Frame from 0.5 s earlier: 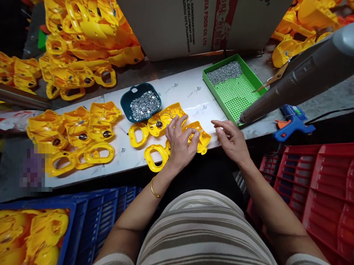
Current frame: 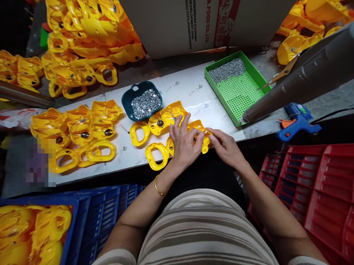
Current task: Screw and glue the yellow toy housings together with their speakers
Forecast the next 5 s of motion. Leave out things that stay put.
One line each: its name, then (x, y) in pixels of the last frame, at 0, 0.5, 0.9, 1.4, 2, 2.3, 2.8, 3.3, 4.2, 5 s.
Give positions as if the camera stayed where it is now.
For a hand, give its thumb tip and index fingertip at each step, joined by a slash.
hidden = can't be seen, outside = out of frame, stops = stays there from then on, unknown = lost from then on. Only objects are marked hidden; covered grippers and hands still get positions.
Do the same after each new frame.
yellow toy housing half with loop handle: (179, 145) (178, 146) (177, 145) (177, 156) (180, 154) (179, 146) stops
left hand: (202, 134)/(200, 137) (202, 134)/(200, 138) (203, 135)/(201, 139) (201, 148)/(200, 150) (205, 139)/(203, 127) (177, 114)/(176, 110) (175, 107)/(176, 110) (175, 108)/(174, 110) (183, 113)/(182, 114) (182, 113)/(181, 117)
right hand: (209, 137)/(204, 130) (209, 138)/(204, 130) (207, 137)/(202, 129) (201, 145)/(198, 142) (200, 137)/(199, 134) (199, 119)/(200, 114) (191, 113)/(188, 110) (180, 106)/(177, 104) (193, 113)/(191, 108) (185, 110)/(185, 118)

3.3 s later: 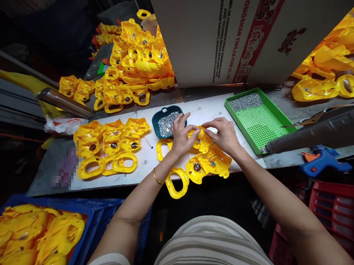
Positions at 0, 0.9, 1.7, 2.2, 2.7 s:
left hand: (199, 130)/(197, 132) (205, 134)/(204, 136) (204, 134)/(202, 138) (202, 134)/(201, 136) (206, 126)/(204, 124)
right hand: (204, 129)/(202, 127) (215, 136)/(212, 130) (208, 133)/(207, 139) (203, 130)/(202, 135) (205, 122)/(201, 123)

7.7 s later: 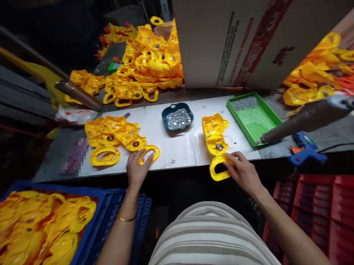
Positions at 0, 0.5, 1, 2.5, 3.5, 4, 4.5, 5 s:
yellow toy housing half with loop handle: (217, 144) (230, 140) (230, 139) (232, 141) stops
yellow toy housing half with loop handle: (133, 141) (160, 147) (205, 138) stops
small round speaker: (219, 146) (239, 140) (238, 139) (234, 141) (229, 141) (229, 142) (228, 143) (226, 142)
small round speaker: (136, 144) (161, 149) (205, 140) (201, 140) stops
left hand: (151, 154)/(145, 150) (164, 168)/(161, 163) (200, 157)/(202, 153) (226, 149)/(223, 137) (223, 149)/(220, 137) (224, 150)/(220, 137) (221, 148)/(221, 135) (225, 144)/(223, 130)
right hand: (224, 162)/(222, 155) (240, 152)/(237, 145) (232, 142)/(231, 140) (232, 145)/(230, 143) (228, 144)/(225, 142) stops

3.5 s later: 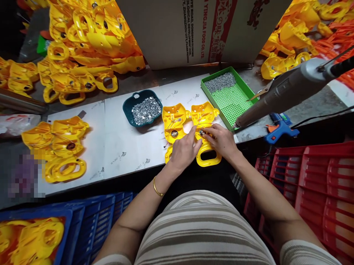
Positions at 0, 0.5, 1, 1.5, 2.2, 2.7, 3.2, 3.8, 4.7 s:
left hand: (200, 140)/(195, 127) (201, 141)/(196, 128) (198, 139)/(196, 125) (201, 135)/(199, 119) (198, 137)/(195, 120) (202, 152)/(193, 145) (202, 154)/(195, 152) (200, 153)/(193, 151) (180, 153)/(177, 145)
right hand: (205, 134)/(202, 131) (204, 134)/(204, 132) (207, 135)/(203, 131) (205, 134)/(204, 133) (224, 137)/(222, 133) (209, 142)/(206, 141) (205, 141)/(204, 141) (207, 153)/(204, 142) (176, 142)/(181, 141)

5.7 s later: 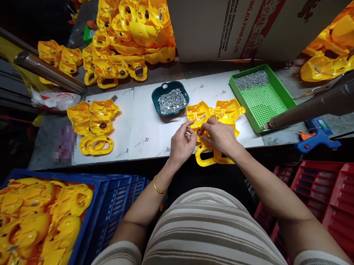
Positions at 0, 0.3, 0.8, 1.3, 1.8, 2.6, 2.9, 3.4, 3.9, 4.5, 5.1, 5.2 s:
small round speaker: (201, 132) (199, 132) (205, 134) (203, 135) (208, 131) (200, 135) (201, 134) (196, 131) (192, 127) (196, 134) (202, 132) (201, 134)
left hand: (194, 135)/(194, 123) (194, 135)/(194, 129) (205, 133)/(203, 135) (204, 131)/(203, 134) (191, 128)/(191, 128) (196, 137)/(196, 137) (200, 139)/(198, 139) (193, 133)/(193, 131) (194, 128)/(186, 128) (198, 136)/(192, 134) (204, 143)/(190, 121) (204, 143)/(191, 120)
right hand: (202, 134)/(203, 133) (200, 132)/(203, 133) (206, 133)/(206, 134) (205, 135)/(203, 132) (209, 132)/(209, 130) (201, 136)/(201, 134) (201, 137)/(201, 134) (202, 135)/(199, 131) (200, 135)/(198, 129) (198, 137)/(196, 132) (203, 134)/(202, 132) (202, 134)/(201, 132)

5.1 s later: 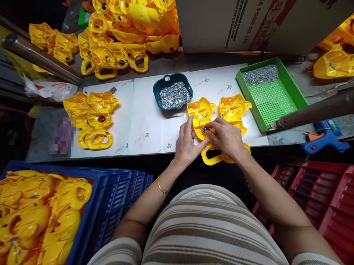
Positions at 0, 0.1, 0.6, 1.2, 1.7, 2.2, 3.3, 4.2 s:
left hand: (207, 140)/(194, 116) (207, 140)/(194, 115) (195, 137)/(193, 119) (197, 137)/(196, 119) (202, 135)/(198, 119) (203, 136)/(200, 119) (202, 154)/(203, 151) (201, 154)/(201, 157)
right hand: (207, 131)/(206, 128) (206, 131)/(205, 128) (206, 131)/(207, 130) (205, 132)/(206, 132) (209, 132)/(207, 131) (210, 133)/(209, 134) (212, 138)/(210, 138) (208, 149)/(205, 140)

